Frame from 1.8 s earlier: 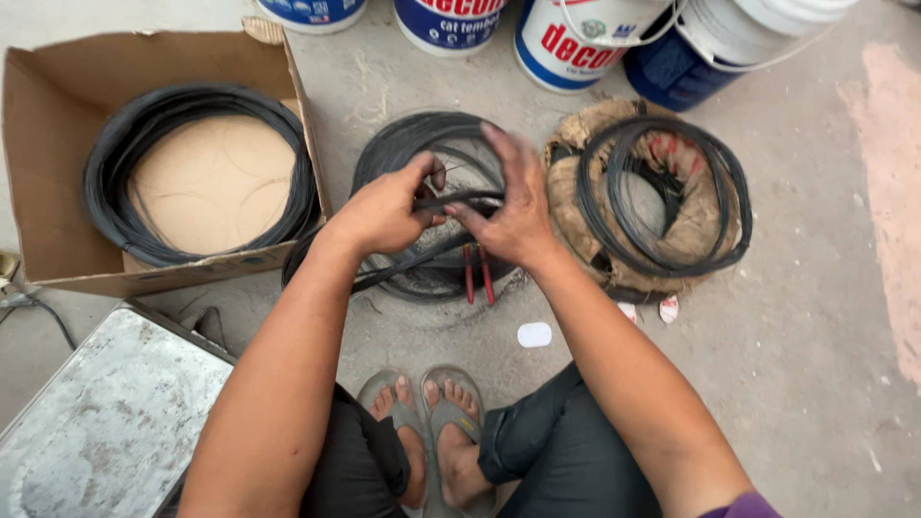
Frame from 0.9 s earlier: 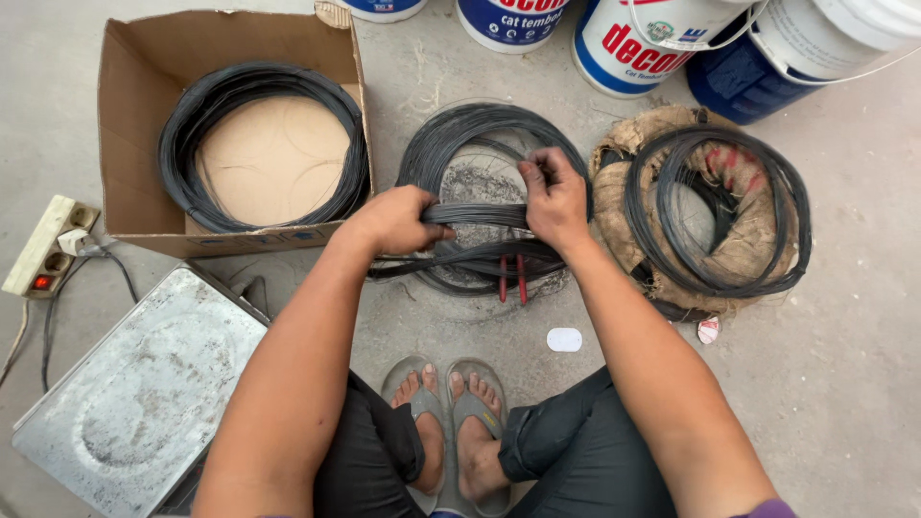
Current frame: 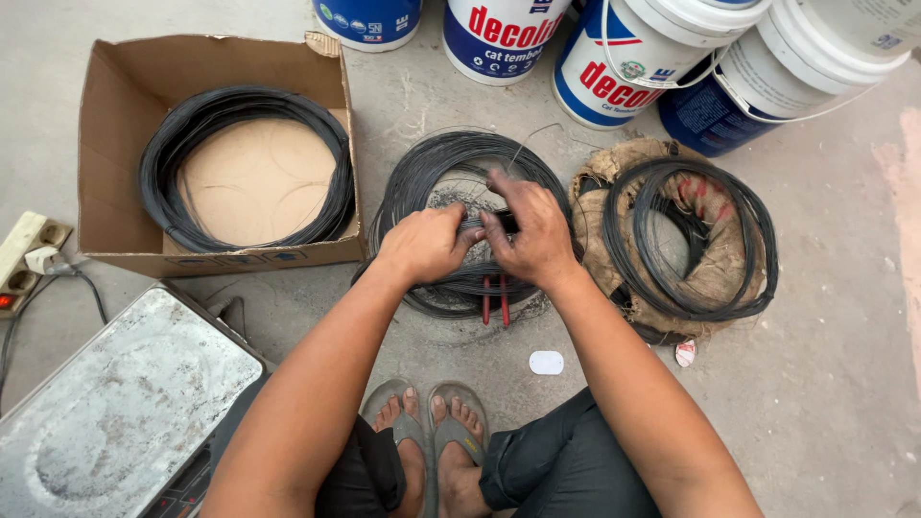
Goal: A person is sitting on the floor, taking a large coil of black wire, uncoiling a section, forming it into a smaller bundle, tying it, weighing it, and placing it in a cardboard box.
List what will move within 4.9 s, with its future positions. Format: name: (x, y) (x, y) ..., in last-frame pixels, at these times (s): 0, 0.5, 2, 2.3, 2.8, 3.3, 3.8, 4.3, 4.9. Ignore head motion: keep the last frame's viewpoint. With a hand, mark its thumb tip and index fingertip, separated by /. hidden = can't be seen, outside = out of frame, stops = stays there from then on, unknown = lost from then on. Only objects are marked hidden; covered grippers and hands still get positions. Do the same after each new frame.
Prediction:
small black wire coil: (463, 252) (471, 240) (476, 256) (490, 241) (469, 254) (477, 249) (487, 234) (470, 261) (491, 254)
left hand: (482, 230)/(461, 226) (473, 219)/(456, 214) (494, 252)/(494, 231) (493, 229)/(491, 209) (499, 244)/(498, 203) (503, 236)/(502, 218) (481, 215)/(482, 196) (498, 257)/(500, 224) (502, 239)/(506, 217)
right hand: (485, 212)/(489, 174) (482, 223)/(494, 226) (515, 300)/(514, 292) (465, 245)/(495, 228) (504, 211)/(508, 213) (536, 194)/(524, 189) (492, 233)/(496, 229) (505, 225)/(506, 226) (587, 204)/(593, 199)

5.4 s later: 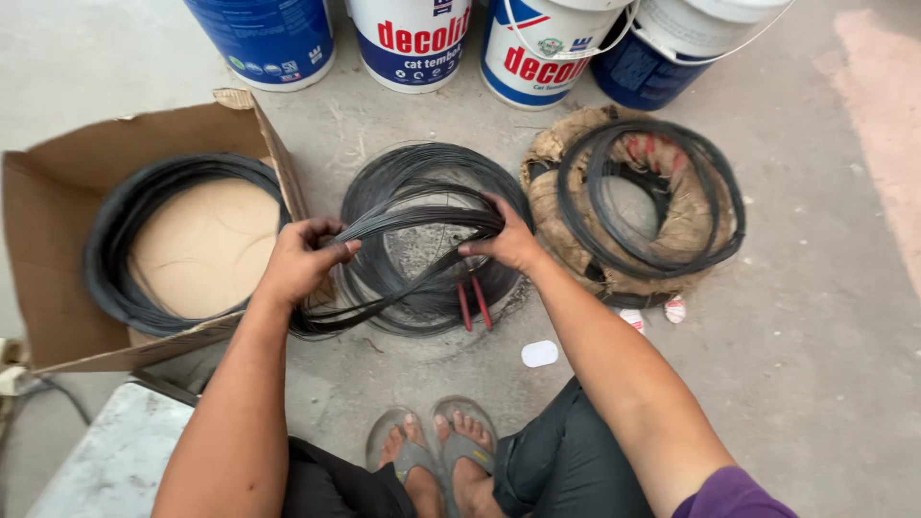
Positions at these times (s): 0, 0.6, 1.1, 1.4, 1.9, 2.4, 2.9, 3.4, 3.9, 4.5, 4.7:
small black wire coil: (396, 259) (336, 287) (364, 297) (405, 307) (402, 312) (414, 294) (427, 290) (422, 290) (422, 291) (438, 293) (436, 293)
left hand: (359, 247)/(356, 237) (357, 283)/(358, 267) (356, 282)/(353, 258) (382, 282)/(373, 261) (368, 284)/(360, 270) (386, 264)/(375, 254) (371, 269)/(354, 222) (447, 243)/(449, 237) (414, 275)/(408, 244) (443, 270)/(422, 263) (436, 249)/(423, 244)
right hand: (456, 250)/(479, 195) (390, 302)/(388, 214) (448, 303)/(419, 236) (479, 355)/(475, 321) (458, 323)/(461, 309) (464, 266)/(475, 268) (446, 286)/(463, 282) (440, 285)/(462, 283) (452, 271)/(458, 267) (455, 263)/(474, 256) (463, 260)/(475, 240)

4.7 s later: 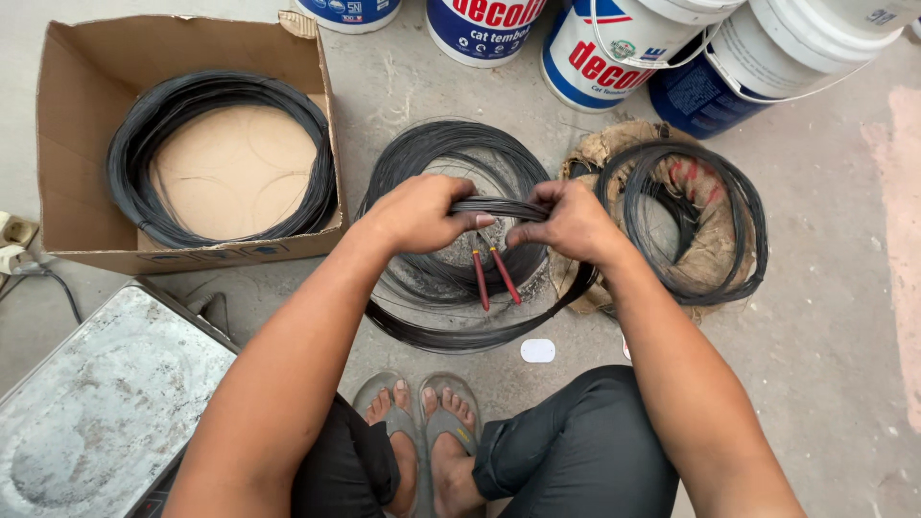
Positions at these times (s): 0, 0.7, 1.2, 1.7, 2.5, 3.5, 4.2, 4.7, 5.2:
small black wire coil: (475, 266) (466, 252) (462, 267) (451, 255) (453, 261) (452, 249) (446, 250) (448, 252) (460, 256)
left hand: (490, 221)/(474, 214) (509, 236)/(507, 180) (493, 225)/(493, 200) (478, 230)/(480, 205) (486, 221)/(487, 198) (490, 220)/(492, 195) (486, 220)/(491, 193) (492, 230)/(496, 204) (491, 227)/(496, 198)
right hand: (509, 240)/(523, 223) (528, 198)/(546, 205) (532, 251)/(518, 236) (512, 207)/(510, 202) (512, 245)/(506, 199) (512, 243)/(508, 193) (518, 197)/(515, 185) (512, 249)/(513, 236) (511, 217)/(505, 197)

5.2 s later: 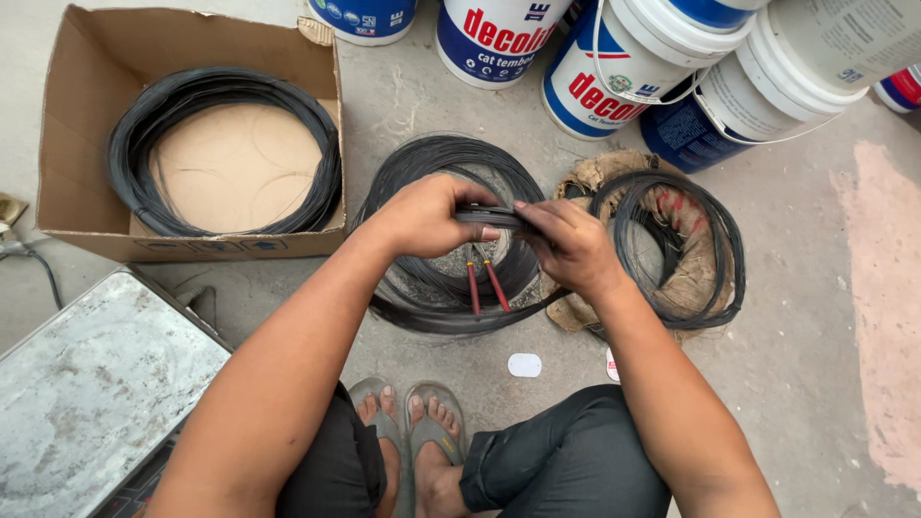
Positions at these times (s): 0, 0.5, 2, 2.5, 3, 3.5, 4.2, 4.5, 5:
small black wire coil: (468, 262) (452, 269) (478, 185) (490, 244) (465, 267) (458, 242) (449, 197) (444, 201) (439, 207)
red-handled pliers: (482, 273) (482, 273) (482, 273) (482, 273) (482, 273) (482, 273) (476, 268) (486, 267) (470, 211)
left hand: (501, 236)/(506, 209) (491, 232)/(497, 207) (380, 161)/(368, 147) (431, 257)/(411, 200) (435, 233)/(421, 231) (421, 192)/(410, 186) (423, 167)/(411, 160) (417, 167)/(409, 159) (408, 172)/(400, 165)
right hand: (519, 228)/(515, 209) (509, 236)/(513, 212) (565, 208)/(585, 204) (535, 231)/(549, 232) (490, 263)/(504, 251) (550, 241)/(585, 223) (457, 298)/(479, 278) (468, 291)/(466, 279) (449, 262)/(451, 239)

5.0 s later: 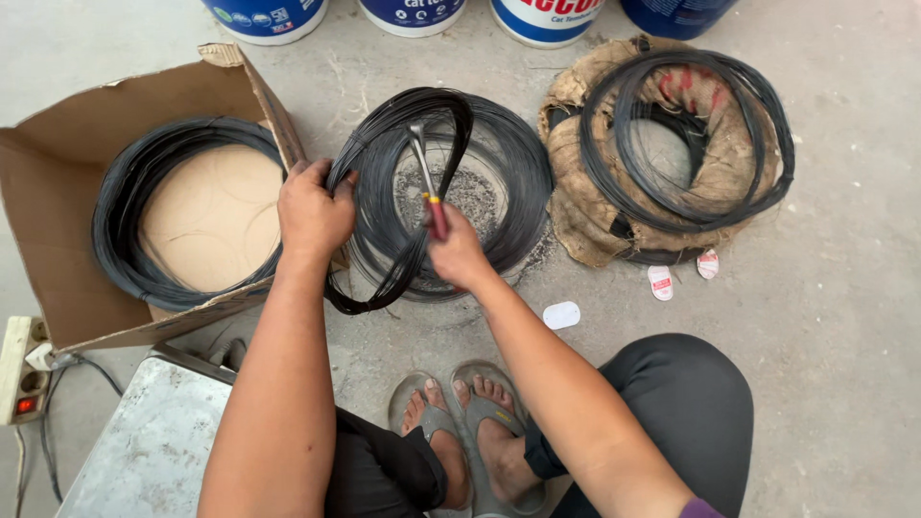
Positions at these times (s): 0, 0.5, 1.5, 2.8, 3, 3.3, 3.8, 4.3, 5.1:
small black wire coil: (399, 199) (390, 195) (395, 196) (406, 207) (416, 201) (426, 203) (396, 221) (415, 214) (437, 268)
red-handled pliers: (430, 191) (450, 159) (459, 164) (482, 300) stops
left hand: (351, 175)/(341, 170) (348, 177)/(339, 171) (351, 173)/(339, 174) (379, 203)/(350, 201) (367, 199)/(341, 217) (354, 213)/(332, 217) (360, 201)/(329, 199) (346, 210)/(327, 207) (394, 258)/(421, 198)
right hand: (432, 249)/(425, 225) (482, 192)/(464, 164) (495, 202)/(487, 186) (390, 124)/(375, 132) (410, 119)/(404, 125) (415, 128)/(408, 135) (434, 210)/(444, 199) (511, 209)/(497, 146) (475, 253)/(480, 241)

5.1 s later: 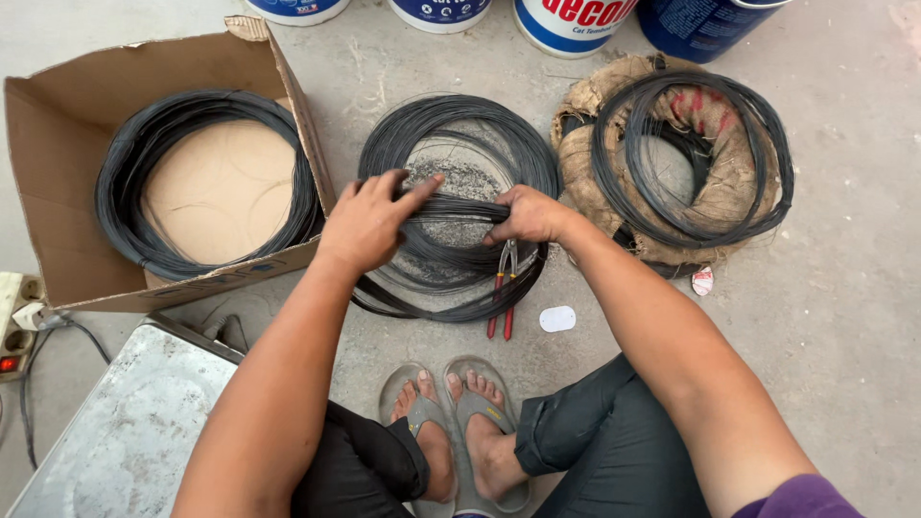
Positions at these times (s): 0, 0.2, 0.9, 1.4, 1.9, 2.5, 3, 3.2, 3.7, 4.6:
small black wire coil: (446, 256) (434, 256) (448, 251) (444, 255) (441, 260) (442, 259) (431, 269) (432, 267) (436, 263) (419, 285)
left hand: (405, 241)/(438, 184) (457, 228)/(463, 202) (416, 225)/(408, 210) (426, 216)/(398, 208) (383, 234)/(393, 184) (399, 233)/(407, 196) (452, 233)/(463, 199) (455, 226)/(463, 205) (458, 217)/(449, 217) (442, 224)/(441, 221)
right hand: (483, 245)/(490, 234) (482, 243)/(495, 236) (474, 227)/(476, 211) (472, 225)/(476, 219) (475, 239)/(477, 230) (482, 247)/(478, 228) (467, 248)/(472, 231) (465, 241)/(462, 221) (472, 237)/(484, 229) (456, 255)/(452, 242)

